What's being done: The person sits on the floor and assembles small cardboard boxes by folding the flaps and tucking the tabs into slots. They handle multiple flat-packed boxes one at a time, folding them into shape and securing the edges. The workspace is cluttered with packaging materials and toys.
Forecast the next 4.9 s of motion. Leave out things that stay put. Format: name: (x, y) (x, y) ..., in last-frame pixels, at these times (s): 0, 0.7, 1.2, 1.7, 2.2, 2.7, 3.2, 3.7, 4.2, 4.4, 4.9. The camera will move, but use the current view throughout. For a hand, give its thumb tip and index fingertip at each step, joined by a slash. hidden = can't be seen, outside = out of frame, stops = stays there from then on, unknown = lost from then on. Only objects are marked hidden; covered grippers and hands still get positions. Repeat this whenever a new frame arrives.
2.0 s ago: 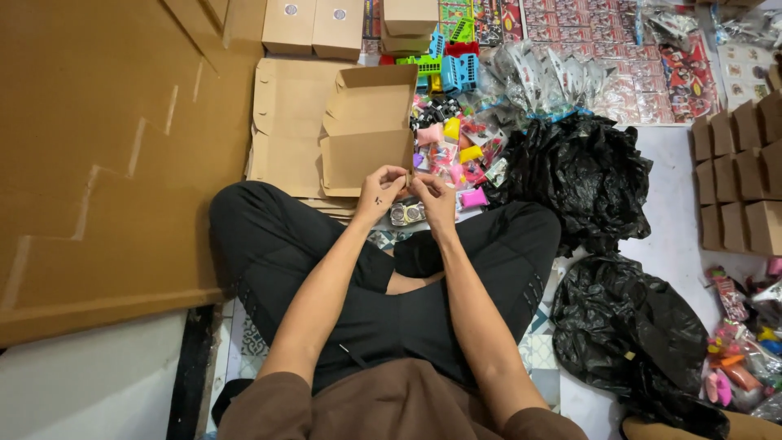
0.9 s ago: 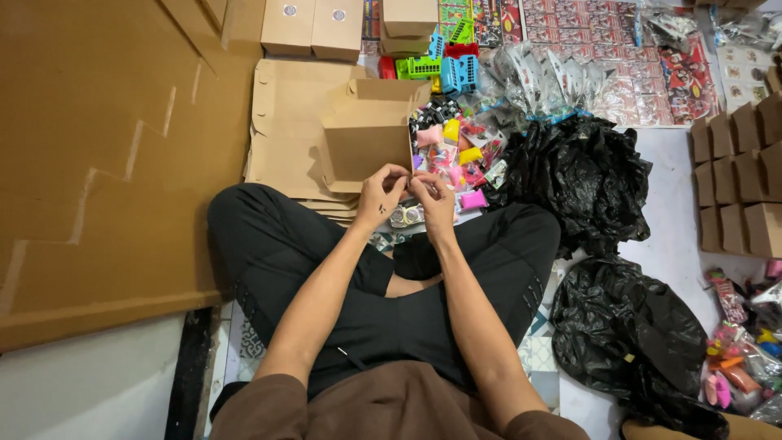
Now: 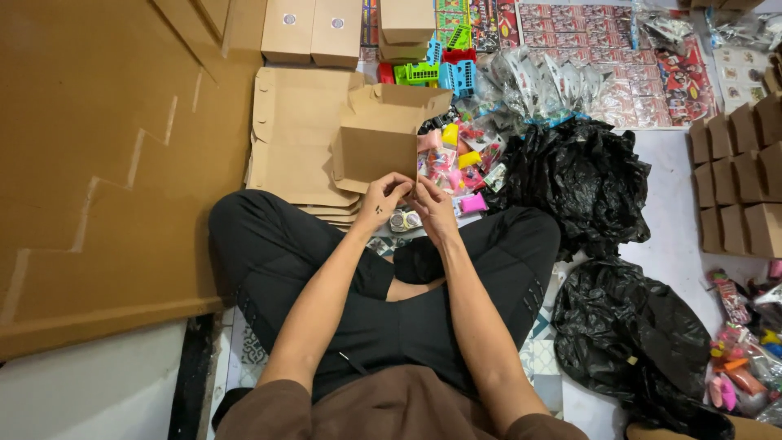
brown cardboard clamshell box: (380, 134) (379, 134) (390, 129) (423, 127) (413, 131) (424, 142) (419, 150) (423, 138) (421, 135) (422, 135) (437, 135)
left hand: (409, 186)/(412, 184) (409, 188)/(412, 180) (415, 189)/(410, 185) (415, 188)/(415, 185) (419, 191)/(419, 187) (385, 159)/(361, 131) (368, 160)/(368, 155) (387, 157)/(374, 147) (380, 159)/(377, 155) (384, 162)/(380, 159) (405, 173)/(404, 172)
right hand: (418, 185)/(416, 175) (415, 183)/(414, 172) (425, 177)/(418, 169) (421, 179)/(428, 179) (421, 178)/(433, 170) (472, 171)/(475, 156) (455, 170)/(484, 153) (378, 206)/(386, 190) (398, 191)/(398, 190) (402, 187)/(406, 184) (417, 181)/(420, 175)

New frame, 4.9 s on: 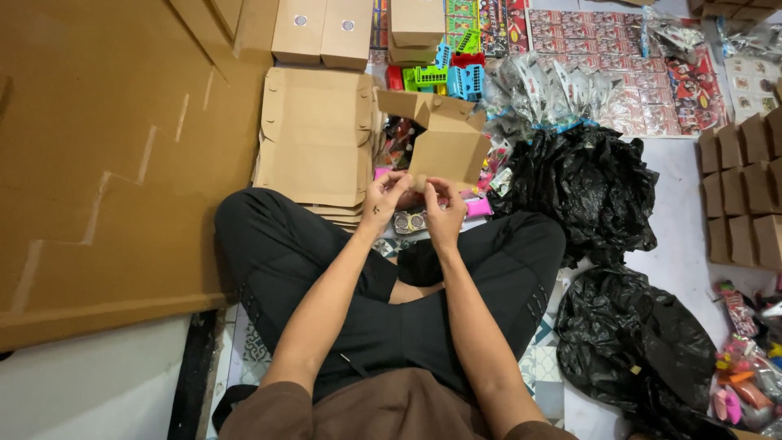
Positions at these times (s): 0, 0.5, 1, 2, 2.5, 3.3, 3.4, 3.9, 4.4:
brown cardboard clamshell box: (445, 139) (447, 139) (444, 137) (446, 137) (451, 141) (455, 150) (455, 149) (455, 155) (456, 155)
right hand: (424, 185)/(427, 179) (423, 186)/(427, 179) (421, 186)/(424, 175) (418, 190)/(424, 179) (417, 188)/(423, 177) (413, 192)/(414, 181) (410, 192)/(413, 179) (410, 192)/(414, 182) (407, 190)/(407, 183)

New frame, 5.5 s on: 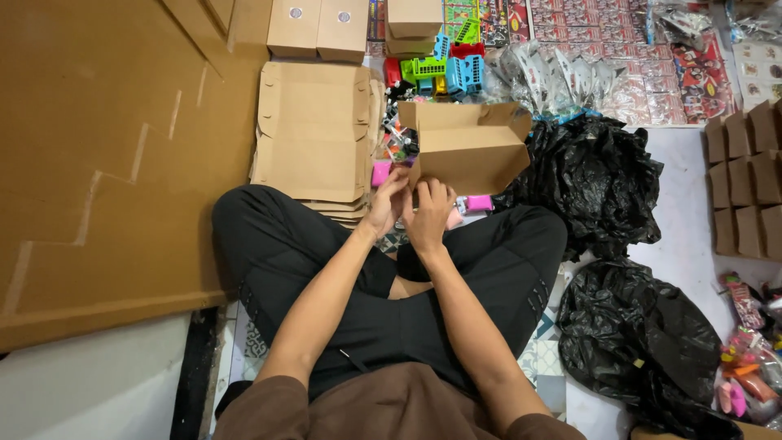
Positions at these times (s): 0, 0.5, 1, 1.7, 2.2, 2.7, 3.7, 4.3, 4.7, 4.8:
brown cardboard clamshell box: (468, 147) (421, 152) (420, 170) (416, 154) (423, 155) (424, 149) (395, 181) (386, 166) (388, 161) (392, 158)
left hand: (406, 178)/(410, 170) (393, 167)/(379, 140) (376, 173)/(381, 141) (366, 147)/(360, 130) (362, 150)/(364, 132) (371, 151)/(368, 133) (426, 148)/(429, 117) (395, 165)/(404, 141) (401, 165)/(416, 153) (403, 172)/(417, 155)
right hand: (404, 188)/(413, 189) (379, 212)/(384, 207) (470, 164)/(478, 152) (463, 171)/(473, 155) (489, 166)/(481, 158) (498, 164)/(487, 158) (440, 161)/(432, 154) (446, 167)/(438, 159) (436, 168)/(436, 159) (434, 167)/(439, 159)

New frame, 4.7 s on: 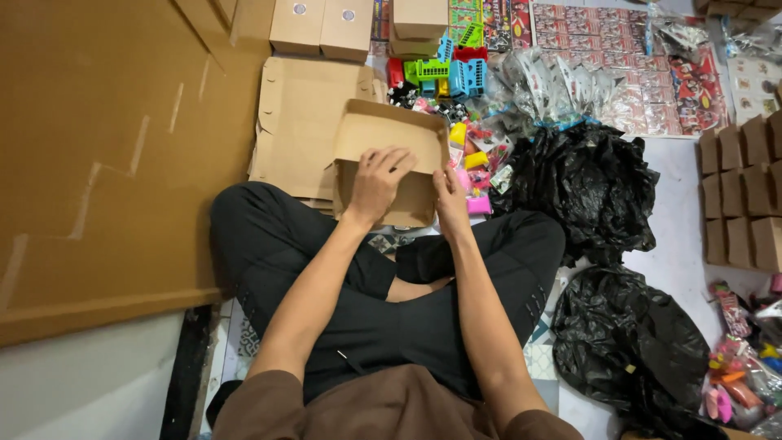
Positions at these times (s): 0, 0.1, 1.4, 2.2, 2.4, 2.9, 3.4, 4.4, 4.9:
brown cardboard clamshell box: (390, 163) (394, 159) (416, 156) (419, 157) (420, 158) (419, 157) (421, 156) (410, 156) (378, 160)
left hand: (403, 167)/(419, 155) (406, 174)/(420, 157) (363, 145)/(363, 133) (365, 154)/(369, 149) (369, 157)/(372, 151) (369, 160)/(372, 149) (380, 152)/(375, 151) (375, 153)/(362, 140) (417, 178)/(411, 172)
right hand: (438, 170)/(437, 161) (436, 170)/(441, 162) (469, 169)/(464, 166) (470, 169)/(462, 168) (469, 167)/(463, 166) (467, 169)/(465, 167) (467, 168)/(468, 165) (451, 170)/(449, 162) (422, 180)/(424, 165)

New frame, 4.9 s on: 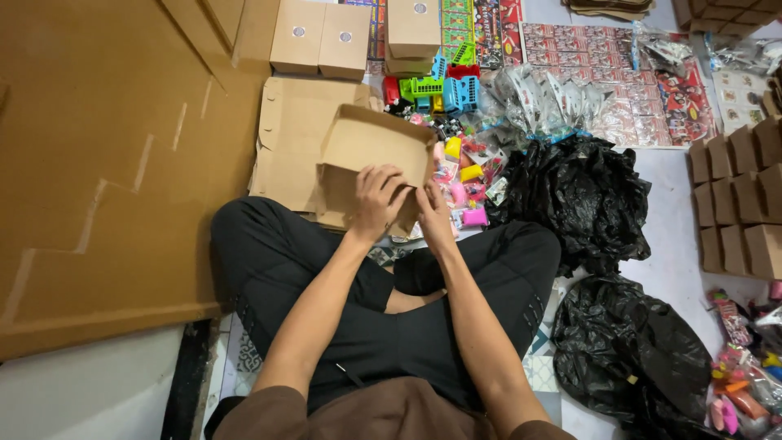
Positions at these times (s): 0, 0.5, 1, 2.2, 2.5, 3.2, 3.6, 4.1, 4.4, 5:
brown cardboard clamshell box: (375, 170) (368, 174) (374, 163) (379, 161) (380, 160) (379, 163) (379, 156) (378, 153) (376, 156) (381, 151)

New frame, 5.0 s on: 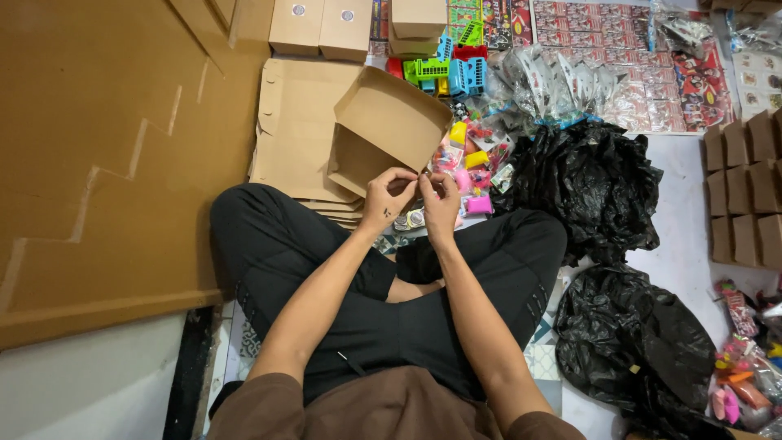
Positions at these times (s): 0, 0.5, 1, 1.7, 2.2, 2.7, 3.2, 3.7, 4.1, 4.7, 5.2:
brown cardboard clamshell box: (385, 137) (390, 131) (385, 129) (391, 125) (372, 137) (386, 127) (387, 128) (403, 130) (390, 141) (424, 154) (431, 151)
left hand: (418, 184)/(418, 180) (412, 178)/(412, 172) (412, 175)/(410, 167) (407, 173)/(408, 167) (407, 174)/(407, 170) (409, 173)/(412, 167) (409, 177)/(419, 172) (413, 174)/(414, 171) (415, 184)/(411, 186) (373, 136)/(380, 128) (406, 167)/(407, 159)
right hand: (421, 177)/(424, 178) (418, 179)/(420, 175) (417, 178)/(419, 172) (412, 181)/(417, 172) (413, 180)/(419, 173) (418, 179)/(420, 171) (421, 177)/(435, 162) (422, 174)/(424, 166) (416, 177)/(423, 176) (476, 163)/(466, 161) (403, 179)/(405, 170)

